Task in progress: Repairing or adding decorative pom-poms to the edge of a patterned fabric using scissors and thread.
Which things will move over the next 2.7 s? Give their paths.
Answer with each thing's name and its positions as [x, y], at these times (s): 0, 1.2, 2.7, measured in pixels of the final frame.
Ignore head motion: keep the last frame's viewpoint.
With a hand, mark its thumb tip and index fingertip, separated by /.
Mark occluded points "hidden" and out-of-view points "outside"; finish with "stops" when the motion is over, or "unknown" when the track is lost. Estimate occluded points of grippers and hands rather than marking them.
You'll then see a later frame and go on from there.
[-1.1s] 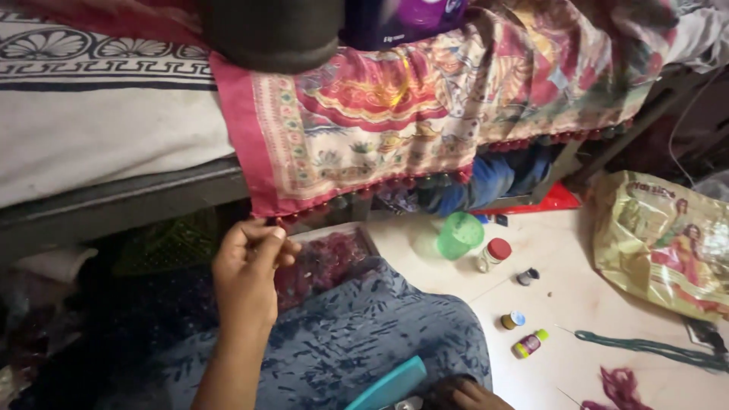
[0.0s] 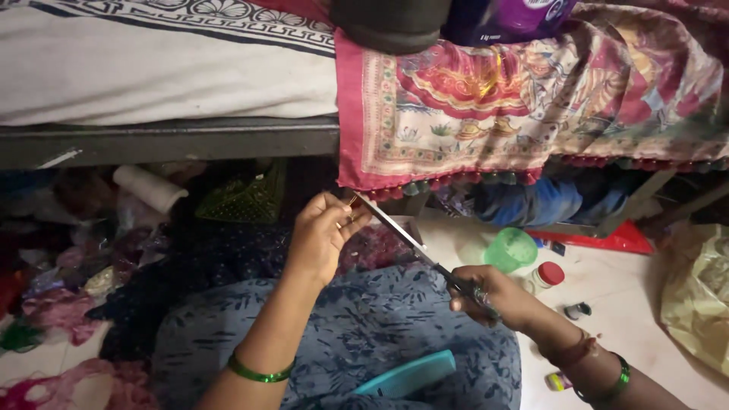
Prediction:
black-handled scissors: [431, 263] [415, 214] [443, 347]
dark red thread bundle: [352, 205] [340, 202] [373, 262]
left hand: [344, 210]/[342, 211] [347, 208]/[356, 209] [369, 232]/[382, 233]
right hand: [449, 309]/[459, 304] [439, 263]/[451, 228] [387, 297]/[378, 289]

